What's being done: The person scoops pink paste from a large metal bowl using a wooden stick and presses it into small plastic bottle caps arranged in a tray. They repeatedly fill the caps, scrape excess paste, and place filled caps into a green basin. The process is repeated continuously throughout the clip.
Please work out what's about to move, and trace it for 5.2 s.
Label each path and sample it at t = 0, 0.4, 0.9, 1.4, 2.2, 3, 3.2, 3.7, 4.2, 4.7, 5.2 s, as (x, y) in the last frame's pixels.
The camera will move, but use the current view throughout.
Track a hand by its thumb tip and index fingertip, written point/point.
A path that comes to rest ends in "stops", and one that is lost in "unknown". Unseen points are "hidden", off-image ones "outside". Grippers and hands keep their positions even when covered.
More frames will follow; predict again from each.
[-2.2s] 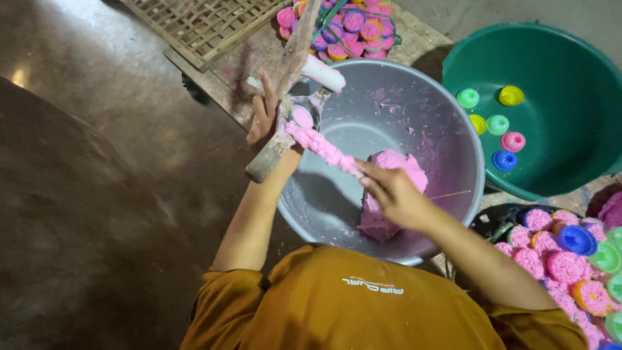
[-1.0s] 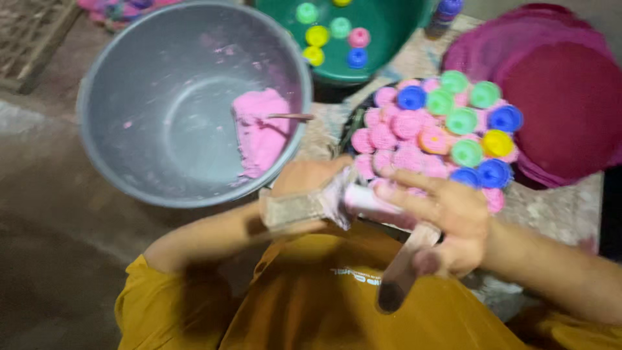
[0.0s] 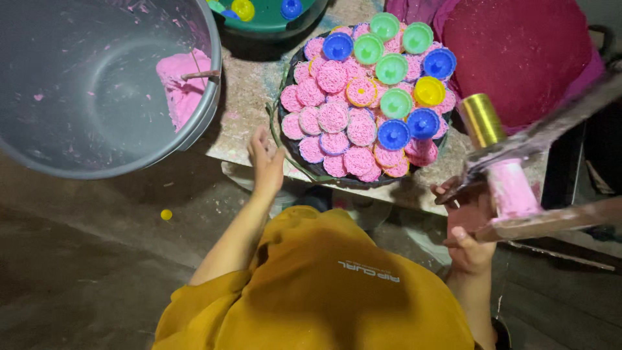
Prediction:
wooden press half with brass cylinder: (505, 148) (458, 138) (379, 115) (383, 68) (388, 59) (420, 60) (386, 101) (411, 87) (403, 74) (408, 74) (412, 75)
wooden press half with white plunger: (525, 219) (507, 188) (440, 102) (428, 54) (432, 45) (471, 65) (445, 106) (451, 79) (437, 69) (442, 68) (447, 69)
left hand: (284, 145)/(261, 121) (295, 125)/(278, 96) (354, 13)/outside outside outside (353, 93)/(359, 57) outside outside outside outside outside
right hand: (462, 238)/(474, 183) (461, 231)/(441, 166) (474, 155)/(423, 164) (465, 85)/(430, 118) (459, 79)/(429, 120) (489, 102)/(443, 114) (473, 133)/(425, 155) (480, 111)/(454, 159) (453, 98)/(440, 138) (455, 93)/(448, 139) (468, 94)/(457, 136)

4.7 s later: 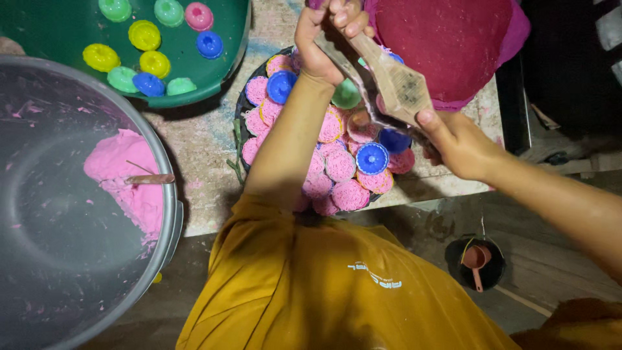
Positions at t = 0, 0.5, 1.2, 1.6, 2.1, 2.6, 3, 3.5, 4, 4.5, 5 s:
wooden press half with brass cylinder: (369, 102) (374, 103) (398, 91) (413, 107) (382, 159) (370, 155) (378, 151) (389, 140) (421, 116) (337, 312) outside
wooden press half with white plunger: (401, 89) (407, 89) (435, 86) (456, 101) (405, 142) (388, 141) (399, 132) (406, 122) (446, 105) (412, 340) outside
left hand: (320, 13)/(330, 15) (332, 6)/(341, 16) (359, 104)/(358, 75) (374, 139)/(365, 94) (301, 77)/(326, 98) (294, 78)/(311, 95) (308, 73)/(320, 90) (319, 61)/(328, 79) (371, 146)/(360, 107) (379, 293)/(383, 273) outside
right hand: (423, 113)/(424, 149) (435, 111)/(433, 145) (457, 120)/(440, 143) (486, 138)/(454, 162) (440, 157)/(444, 180) (414, 159)/(421, 161) (425, 151)/(433, 150) (436, 142)/(445, 147) (466, 138)/(460, 151) (443, 318)/(452, 287) outside/(392, 341)

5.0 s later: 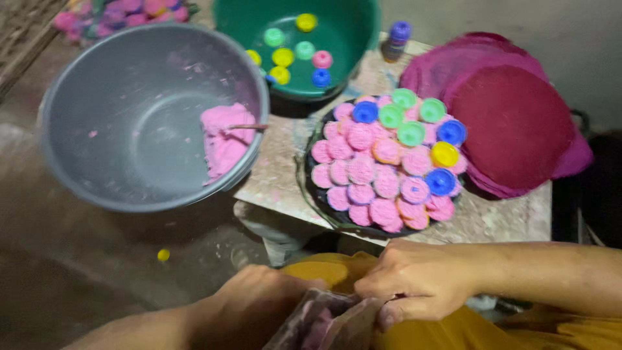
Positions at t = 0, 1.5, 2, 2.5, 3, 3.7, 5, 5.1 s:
wooden press half with brass cylinder: (301, 321) (131, 192) (69, 156) (161, 175) (115, 147) (56, 132) (99, 137) (93, 138)
wooden press half with white plunger: (355, 326) (131, 125) (59, 91) (194, 138) (120, 80) (45, 62) (107, 62) (110, 60)
flat wooden scooping stick: (245, 127) hidden (194, 139) (174, 169) (105, 128) (165, 144) (74, 107) (96, 112)
left hand: (304, 329)/(310, 317) (159, 188)/(152, 174) (83, 144)/(70, 123) (173, 174)/(173, 148) (141, 148)/(129, 131) (82, 125)/(71, 111) (129, 148)/(120, 137) (126, 147)/(116, 134)
right hand: (386, 326)/(390, 304) (235, 117)/(238, 118) (205, 143)/(216, 140) (163, 187)/(154, 166) (179, 163)/(130, 133) (197, 157)/(204, 171) (126, 129)/(135, 152) (135, 134)/(141, 154)

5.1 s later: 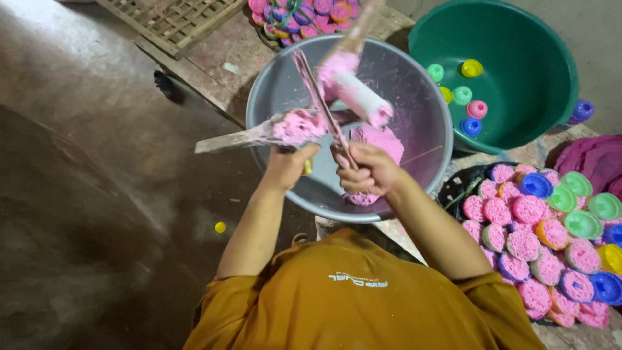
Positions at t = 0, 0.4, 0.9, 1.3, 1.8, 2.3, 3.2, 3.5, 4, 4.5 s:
wooden press half with brass cylinder: (292, 129) (264, 118) (293, 121) (293, 118) (304, 139) (234, 89) (523, 264) (592, 311) outside outside
wooden press half with white plunger: (342, 68) (284, 46) (321, 67) (312, 57) (353, 89) (255, 46) outside outside outside outside
flat wooden scooping stick: (328, 115) (347, 116) (341, 137) (354, 139) (364, 147) (386, 156) (403, 169) stops
round black tray piled with pink-filled molds: (539, 241) (539, 241) (539, 241) (539, 241) (539, 241) (539, 241) (539, 241) (539, 241) (539, 241) (503, 227)
left hand: (315, 147)/(310, 132) (290, 117)/(281, 98) (313, 118)/(287, 79) (310, 122)/(298, 88) (318, 136)/(302, 88) (253, 96)/(251, 86) (542, 285)/(531, 262) (586, 332)/(609, 324) (514, 241)/(528, 203) (444, 263)/(425, 227)
right hand: (349, 145)/(345, 164) (377, 148)/(372, 129) (359, 166)/(349, 140) (367, 167)/(357, 146) (385, 151)/(377, 144) (417, 180)/(416, 162) outside outside outside outside

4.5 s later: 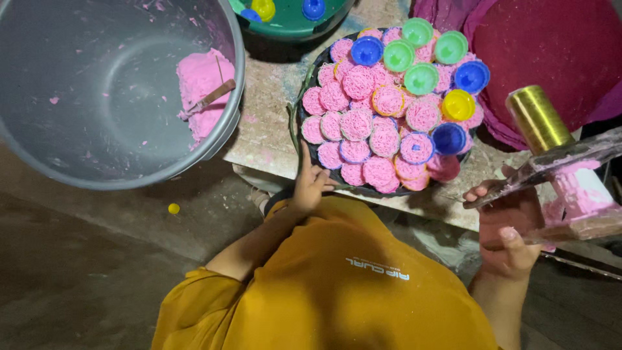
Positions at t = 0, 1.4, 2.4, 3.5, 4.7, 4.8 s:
wooden press half with brass cylinder: (554, 160) (389, 112) (398, 96) (491, 129) (401, 141) (403, 141)
wooden press half with white plunger: (585, 219) (443, 98) (445, 93) (552, 153) (445, 137) (447, 138)
left hand: (326, 172)/(301, 142) (340, 23)/(358, 12) (360, 99)/(371, 76) (382, 153)/(382, 152) (359, 51)/(371, 63) (366, 52)/(375, 64)
right hand: (506, 233)/(506, 178) (477, 130)/(459, 169) (466, 128)/(439, 144) (567, 207)/(493, 182) (469, 156)/(461, 205) (467, 157)/(468, 204)

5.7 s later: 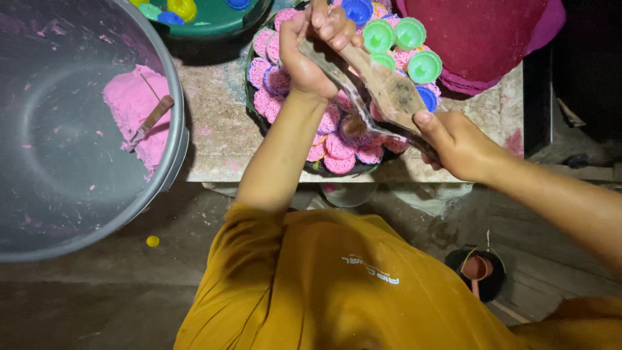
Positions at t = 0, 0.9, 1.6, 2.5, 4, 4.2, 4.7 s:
wooden press half with brass cylinder: (362, 107) (387, 100) (285, 185) outside outside outside outside
wooden press half with white plunger: (397, 95) (421, 92) (352, 158) (77, 264) outside outside outside
flat wooden scooping stick: (152, 120) (152, 120) (152, 120) (152, 120) hidden hidden (111, 125)
left hand: (302, 16)/(316, 30) (321, 26)/(368, 46) (320, 192)/(337, 164) outside (10, 206)/outside (8, 201)/outside outside
right hand: (424, 112)/(428, 151) (456, 112)/(439, 137) (381, 200)/(382, 169) (98, 242)/(78, 209) (166, 129)/(168, 122) (183, 152)/(190, 147) (96, 117)/(111, 121)

